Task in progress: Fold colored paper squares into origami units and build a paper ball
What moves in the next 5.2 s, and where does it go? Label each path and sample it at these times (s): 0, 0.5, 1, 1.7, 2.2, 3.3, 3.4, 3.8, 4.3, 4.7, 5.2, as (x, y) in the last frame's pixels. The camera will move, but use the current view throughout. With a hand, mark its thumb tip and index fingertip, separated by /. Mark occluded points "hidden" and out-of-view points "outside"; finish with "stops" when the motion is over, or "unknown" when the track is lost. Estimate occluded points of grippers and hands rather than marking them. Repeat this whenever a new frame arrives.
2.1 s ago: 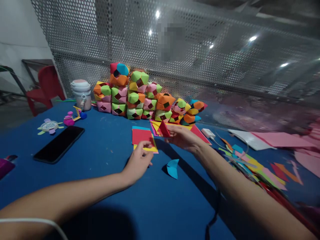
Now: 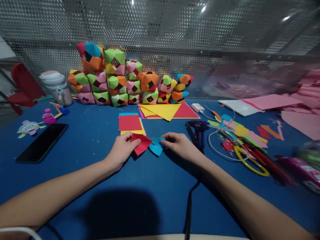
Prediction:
red folded paper unit: (141, 143) (151, 159) (146, 156) (148, 156) (147, 154) (149, 156) (150, 156) (148, 153) (148, 154) stops
blue folded paper unit: (156, 147) (151, 148) (148, 145) (147, 145) hidden (144, 163) stops
left hand: (141, 140)/(143, 138) (147, 154)/(151, 154) (148, 150)/(149, 149) (147, 149)/(147, 146) (146, 148)/(145, 147) (149, 149)/(148, 152) (149, 150)/(148, 152) (147, 148)/(145, 149) (147, 151)/(146, 151) (149, 151)/(148, 151) (148, 152)/(146, 155)
right hand: (162, 141)/(159, 141) (156, 147)/(152, 147) (154, 149)/(152, 152) (155, 150)/(153, 151) (155, 148)/(155, 150) (154, 150)/(152, 150) (155, 149)/(152, 150) (153, 150)/(152, 150) (152, 150)/(154, 153) stops

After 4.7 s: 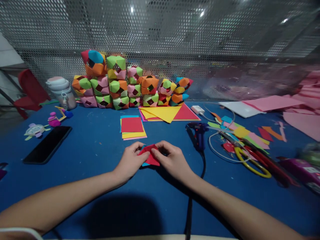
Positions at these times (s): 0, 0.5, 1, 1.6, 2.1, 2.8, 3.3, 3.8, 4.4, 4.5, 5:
blue folded paper unit: (145, 164) (145, 164) (144, 164) (148, 163) (152, 165) (154, 161) (154, 161) (154, 159) (155, 164) (155, 164) (157, 161)

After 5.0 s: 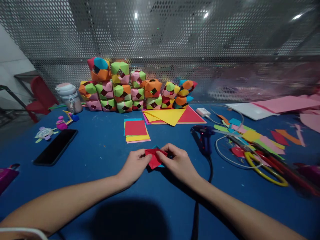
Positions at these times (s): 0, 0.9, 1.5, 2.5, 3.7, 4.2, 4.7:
red folded paper unit: (154, 159) (152, 161) (150, 164) (154, 165) (151, 156) stops
blue folded paper unit: (161, 165) hidden hidden (160, 171) (159, 160) (158, 158) (157, 157)
left hand: (153, 155)/(157, 158) (153, 153)/(154, 155) (152, 157)/(149, 158) (152, 158)/(150, 160) (149, 152)/(146, 153) (148, 152)/(145, 152) (146, 151)/(143, 152)
right hand: (159, 152)/(162, 158) (156, 155)/(158, 157) (156, 157)/(155, 159) (158, 152)/(154, 154) (219, 152)/(214, 153) (198, 135)/(201, 137) (196, 140)/(192, 139)

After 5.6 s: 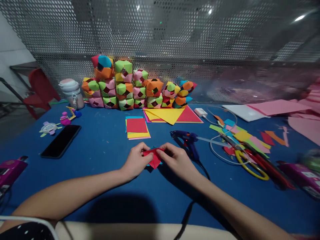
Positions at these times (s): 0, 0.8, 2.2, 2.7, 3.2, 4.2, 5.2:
red folded paper unit: (154, 159) (155, 164) (149, 150) (148, 152) stops
blue folded paper unit: (159, 163) (162, 170) (155, 154) hidden hidden hidden hidden
blue hot glue gun: (187, 139) (187, 139) (180, 145) (169, 157) stops
left hand: (153, 154)/(150, 154) (158, 157)/(158, 162) (148, 146)/(147, 150) (149, 147)/(148, 151) stops
right hand: (157, 151)/(158, 154) (159, 152)/(158, 156) (174, 151)/(174, 150) (168, 162)/(168, 163) stops

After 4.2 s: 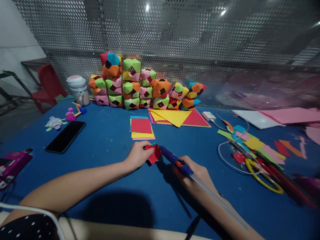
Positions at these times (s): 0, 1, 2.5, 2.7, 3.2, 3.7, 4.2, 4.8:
red folded paper unit: (154, 154) (155, 154) (158, 161) (159, 162) (155, 153) (154, 152) (156, 161) (158, 157)
blue folded paper unit: hidden hidden (153, 167) (153, 168) (162, 156) (161, 155) (150, 165) (164, 163)
blue hot glue gun: (176, 161) (176, 161) (174, 147) (174, 147) (187, 139) (185, 141) stops
left hand: (153, 149)/(153, 153) (154, 149)/(153, 153) (159, 156)/(156, 156) (163, 159)/(159, 154) (156, 149)/(148, 150) (154, 149)/(146, 149) (158, 154)/(153, 155) (157, 152)/(156, 152)
right hand: (176, 166)/(175, 167) (175, 166)/(175, 166) (163, 154)/(166, 157) (163, 155)/(166, 157) (178, 143)/(176, 143) (187, 156)/(196, 159) (158, 152)/(157, 151) (161, 151)/(163, 154)

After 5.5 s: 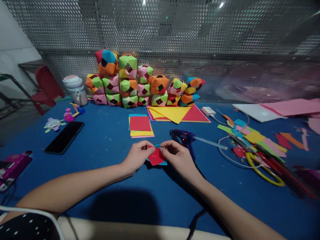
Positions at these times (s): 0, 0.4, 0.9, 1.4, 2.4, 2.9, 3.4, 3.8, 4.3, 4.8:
blue folded paper unit: (163, 163) (163, 162) (162, 164) (163, 165) (152, 163) (155, 165) hidden hidden hidden (161, 164)
right hand: (160, 148)/(160, 148) (162, 150)/(159, 152) (159, 151)/(161, 150) (161, 152)/(160, 154) (161, 148)/(157, 147) (160, 151)/(156, 148) (162, 147)/(161, 151) (160, 148)/(160, 154) (159, 150)/(161, 155) (162, 148)/(159, 152)

